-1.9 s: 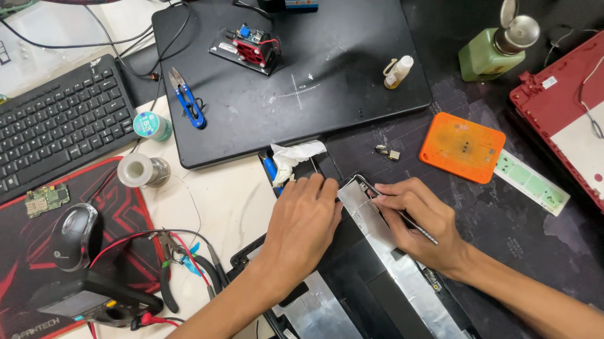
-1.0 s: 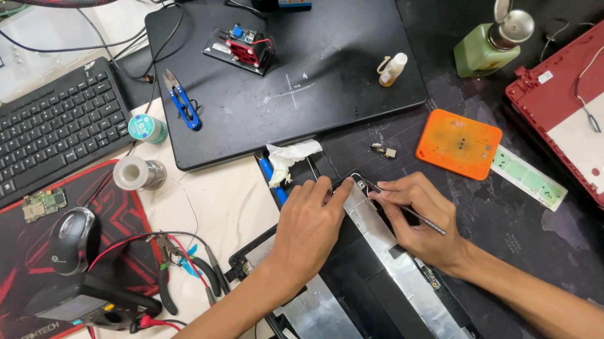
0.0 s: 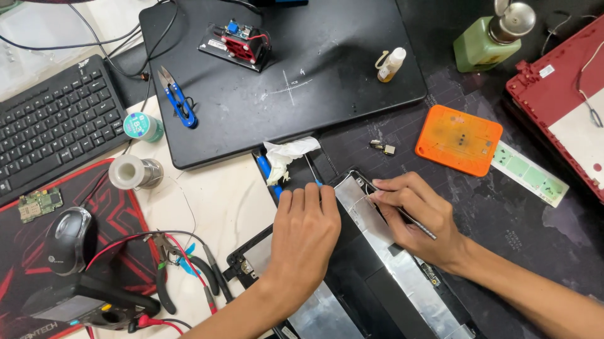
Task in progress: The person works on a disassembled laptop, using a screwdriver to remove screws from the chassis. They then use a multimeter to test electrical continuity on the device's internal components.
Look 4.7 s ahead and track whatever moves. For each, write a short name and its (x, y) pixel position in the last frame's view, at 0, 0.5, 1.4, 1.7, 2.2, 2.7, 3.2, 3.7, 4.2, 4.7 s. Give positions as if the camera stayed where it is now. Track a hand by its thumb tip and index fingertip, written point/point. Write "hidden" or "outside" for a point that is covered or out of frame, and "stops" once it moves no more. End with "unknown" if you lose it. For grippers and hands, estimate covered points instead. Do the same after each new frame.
metal tweezers: (400, 210) (400, 210) (400, 211) (400, 211) (405, 208) (413, 190) (412, 194) (409, 198) (403, 205) (413, 206)
thin white antenna cable: (345, 177) (344, 179) (345, 178) (347, 177) (347, 177) (333, 191) (337, 186) stops
left hand: (309, 226)/(321, 204) (315, 211)/(323, 199) (332, 198)/(335, 185) (329, 209)/(336, 192) (317, 226)/(335, 180) (315, 226)/(335, 190) (322, 220)/(348, 176) (324, 222)/(346, 177) (316, 214)/(321, 198) (316, 216)/(325, 195)
right hand: (379, 199)/(379, 195) (379, 200)/(380, 196) (377, 201)/(378, 195) (378, 201)/(379, 195) (382, 197)/(386, 194) (388, 190)/(390, 185) (387, 191)/(387, 186) (386, 195)/(386, 191) (382, 198)/(384, 195) (385, 199)/(392, 195)

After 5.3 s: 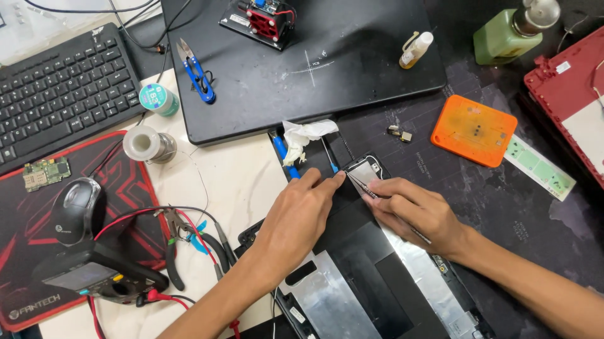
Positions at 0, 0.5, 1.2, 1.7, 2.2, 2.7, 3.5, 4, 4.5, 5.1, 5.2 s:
metal tweezers: (389, 208) (385, 207) (386, 210) (385, 210) (396, 220) (413, 205) (395, 145) (375, 131) (373, 131) (360, 133) (361, 132)
black laptop lid shell with foil strips: (367, 268) (364, 266) (368, 267) (362, 273) (349, 272) (345, 266) (339, 254) (339, 252) (335, 247) (340, 250) (339, 250)
thin white antenna cable: (349, 169) (341, 170) (338, 174) (336, 178) (353, 178) (352, 178) (348, 175) (339, 169) stops
left hand: (328, 200)/(341, 173) (328, 190)/(327, 179) (326, 210)/(330, 182) (330, 220)/(335, 189) (326, 215)/(342, 188) (331, 213)/(344, 188) (334, 207)/(341, 183) (330, 200)/(335, 177) stops
right hand: (369, 206)/(383, 204) (367, 207)/(381, 205) (367, 209)/(381, 207) (368, 209)/(380, 205) (380, 215)/(385, 205) (390, 198)/(393, 188) (375, 152)/(368, 132) (364, 153)/(357, 131) (363, 151)/(359, 137) (349, 152)/(351, 142) (349, 152)/(350, 141)

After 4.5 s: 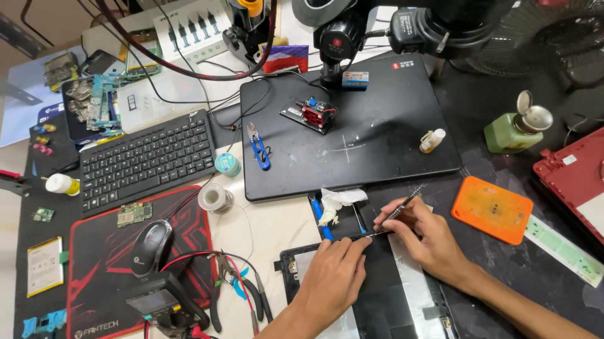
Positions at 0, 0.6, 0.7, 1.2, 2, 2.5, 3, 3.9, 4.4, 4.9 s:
metal tweezers: (399, 208) (389, 209) (390, 208) (394, 211) (393, 209) (392, 212) (392, 214) (394, 215) (373, 203) (364, 210)
thin white antenna cable: (373, 235) (369, 234) (369, 234) (361, 237) (361, 234) (356, 235) (352, 235) (356, 240) (351, 239) (346, 239)
left hand: (362, 263)/(368, 242) (363, 263)/(368, 242) (362, 262)/(367, 241) (353, 249)/(351, 240) (353, 248)/(347, 248) (346, 251)/(346, 237) (337, 252)/(335, 248) (325, 278)/(339, 240) (323, 279)/(339, 238) (332, 269)/(338, 241)
right hand: (391, 224)/(387, 212) (380, 223)/(381, 216) (380, 223)/(380, 215) (381, 225)/(384, 215) (378, 224)/(381, 214) (378, 227)/(381, 216) (378, 227)/(381, 215) (380, 230)/(382, 218) (363, 221)/(362, 203) (356, 226)/(354, 213)

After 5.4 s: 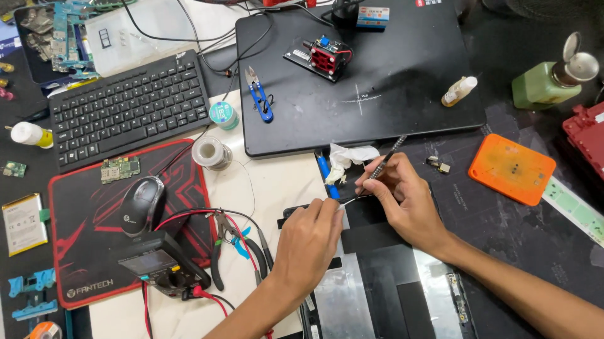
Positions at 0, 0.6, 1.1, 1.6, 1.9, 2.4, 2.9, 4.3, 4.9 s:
metal tweezers: (381, 165) (384, 165) (380, 170) (379, 171) (378, 171) (378, 173) stops
black laptop lid shell with foil strips: (376, 275) (376, 272) (375, 276) (373, 280) (374, 281) (380, 288) (377, 288) (375, 289) (370, 286)
thin white antenna cable: (348, 202) (346, 201) (346, 200) (347, 200) (349, 201) (351, 200) (351, 202) (340, 205) (320, 214)
left hand: (340, 216)/(336, 211) (339, 211)/(333, 208) (342, 207)/(334, 208) (333, 229)/(337, 201) (341, 228)/(341, 199) (336, 226)/(341, 217) (343, 228)/(343, 205) (311, 239)/(324, 209) (301, 222)/(294, 221)

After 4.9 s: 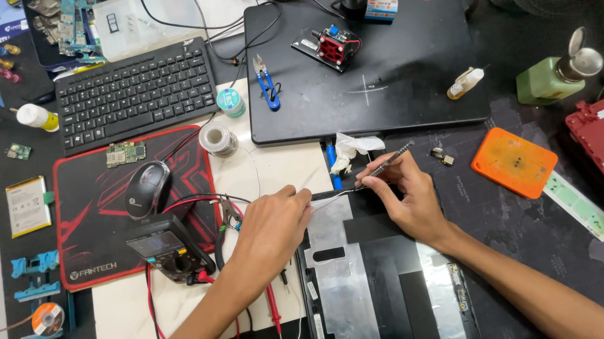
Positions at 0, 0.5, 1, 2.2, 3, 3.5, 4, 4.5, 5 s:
metal tweezers: (384, 165) (385, 164) (384, 165) (363, 239) (268, 227) (215, 212) stops
black laptop lid shell with foil strips: (377, 267) (378, 267) (378, 268) (389, 273) (366, 267) stops
thin white antenna cable: (327, 202) (343, 192) (345, 192) (343, 200) stops
black computer mouse: (147, 189) (147, 189) (147, 189) (147, 189) (147, 189) (143, 196) (144, 195) (150, 195) (157, 198)
left hand: (308, 208)/(300, 208) (301, 223)/(331, 193) (308, 224)/(334, 196) (308, 224)/(330, 205) (166, 201)/(166, 177) (161, 211)/(143, 179) (163, 208)/(149, 180) (164, 212)/(157, 185) (169, 217)/(163, 189)
right hand: (370, 180)/(373, 168) (370, 179)/(374, 168) (369, 180)/(371, 168) (366, 223)/(351, 213) (253, 211)/(238, 201) (189, 200)/(187, 190) (188, 201)/(192, 192) (190, 201)/(194, 191) (189, 200)/(187, 189)

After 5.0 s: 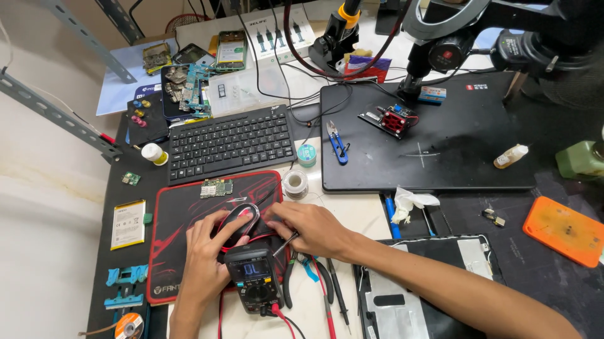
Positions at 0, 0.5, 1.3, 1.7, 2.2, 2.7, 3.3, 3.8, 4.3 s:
left hand: (248, 241)/(248, 216) (242, 228)/(235, 200) (246, 229)/(235, 200) (246, 229)/(230, 199) (251, 229)/(232, 199) (245, 231)/(231, 204) (244, 231)/(231, 204) (251, 232)/(234, 201) (252, 233)/(236, 203)

